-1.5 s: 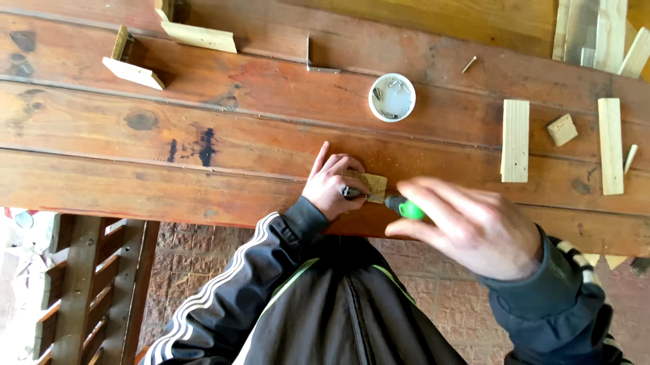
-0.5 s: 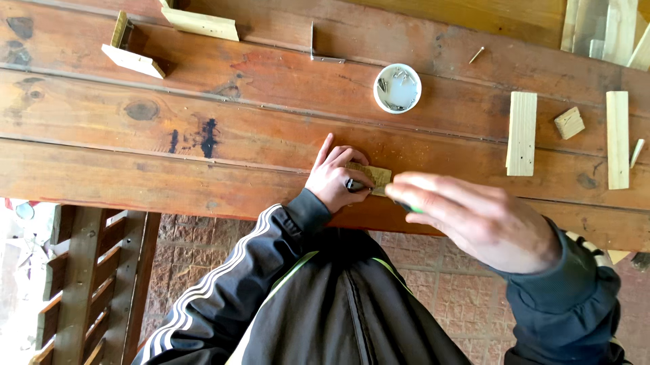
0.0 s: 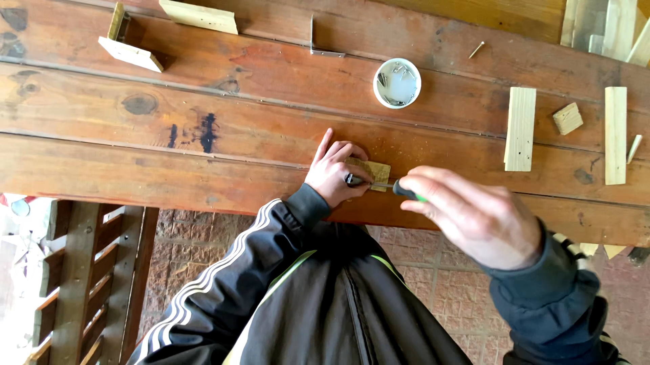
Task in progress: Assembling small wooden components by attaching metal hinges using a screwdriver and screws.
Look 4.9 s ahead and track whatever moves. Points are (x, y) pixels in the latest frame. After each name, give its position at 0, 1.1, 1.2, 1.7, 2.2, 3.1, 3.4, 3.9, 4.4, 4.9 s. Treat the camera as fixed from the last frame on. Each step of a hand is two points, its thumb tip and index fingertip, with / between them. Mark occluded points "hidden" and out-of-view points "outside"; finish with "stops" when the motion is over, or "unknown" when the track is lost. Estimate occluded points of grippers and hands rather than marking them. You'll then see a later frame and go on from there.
screwdriver with black and green handle: (400, 189) (485, 181) (486, 174) (467, 169) (448, 167) hidden hidden (460, 147) stops
small wooden block with drilled holes: (372, 174) (371, 173) (370, 173) (369, 175) (368, 177) (367, 173) (367, 173) (369, 173) (360, 168) (362, 165)
left hand: (368, 187)/(369, 181) (358, 195)/(360, 169) (362, 191)/(355, 175) (346, 192)/(347, 174) (346, 195)/(345, 175) (347, 185)/(339, 170) (343, 182)/(339, 171) (343, 180)/(341, 172) (348, 187)/(354, 159) (349, 187)/(346, 173)
right hand: (419, 208)/(404, 184) (510, 180)/(519, 174) (515, 183)/(522, 176) (491, 180)/(493, 172) (456, 182)/(468, 173) (388, 92)/(388, 77) (391, 89)/(392, 80) (388, 111)/(389, 110) (360, 182)/(360, 179) (359, 181)/(358, 183)

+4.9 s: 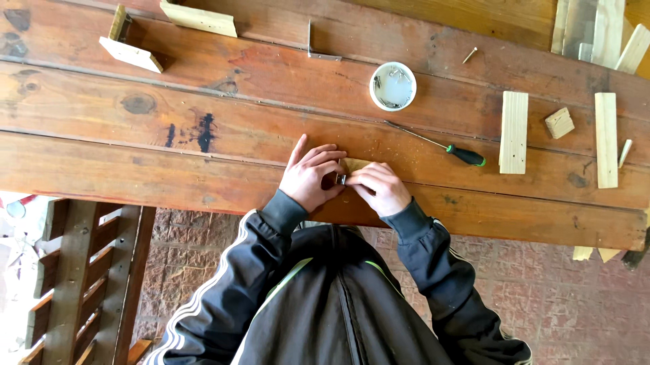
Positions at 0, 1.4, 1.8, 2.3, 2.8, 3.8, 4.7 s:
screwdriver with black and green handle: (450, 149) (449, 154) (463, 176) (409, 175) (399, 180) (387, 185) (388, 183)
right hand: (352, 182)/(350, 184) (464, 172)/(476, 158) (488, 174)/(521, 153) (425, 179)/(430, 162) (418, 189)/(413, 180) (394, 209)/(384, 189) (387, 187)/(391, 178)

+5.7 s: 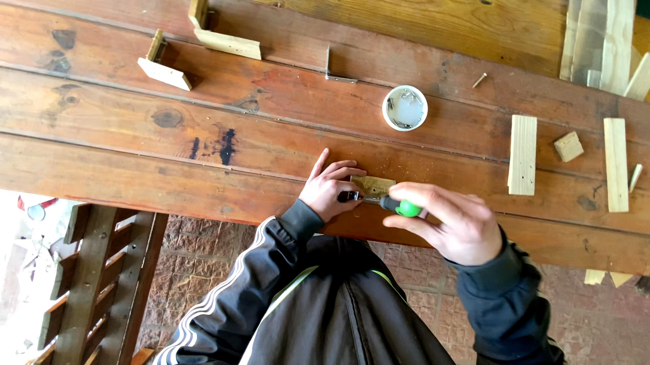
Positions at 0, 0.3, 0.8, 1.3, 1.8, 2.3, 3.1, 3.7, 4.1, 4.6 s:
screwdriver with black and green handle: (387, 203) (389, 199) (390, 204) (385, 219) (405, 184) (398, 194) (402, 200) (402, 200) (416, 191) (404, 198)
right hand: (387, 222)/(383, 195) (399, 214)/(385, 199) (384, 213)/(397, 189) (389, 235)/(372, 219) (421, 189)/(420, 164) (419, 208)/(412, 188) (425, 216)/(412, 201) (424, 211)/(412, 195) (441, 206)/(430, 190) (425, 207)/(412, 190)

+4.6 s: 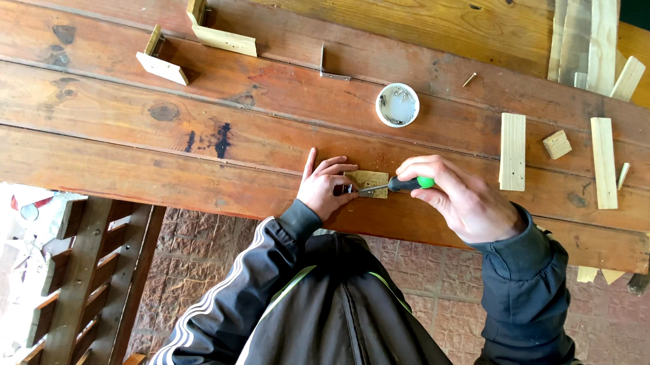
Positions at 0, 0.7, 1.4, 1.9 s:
screwdriver with black and green handle: (394, 185) (380, 182) (374, 196) (373, 198)
right hand: (415, 193)/(402, 177) (384, 194)/(382, 171) (381, 212)/(370, 189) (391, 214)/(373, 198)

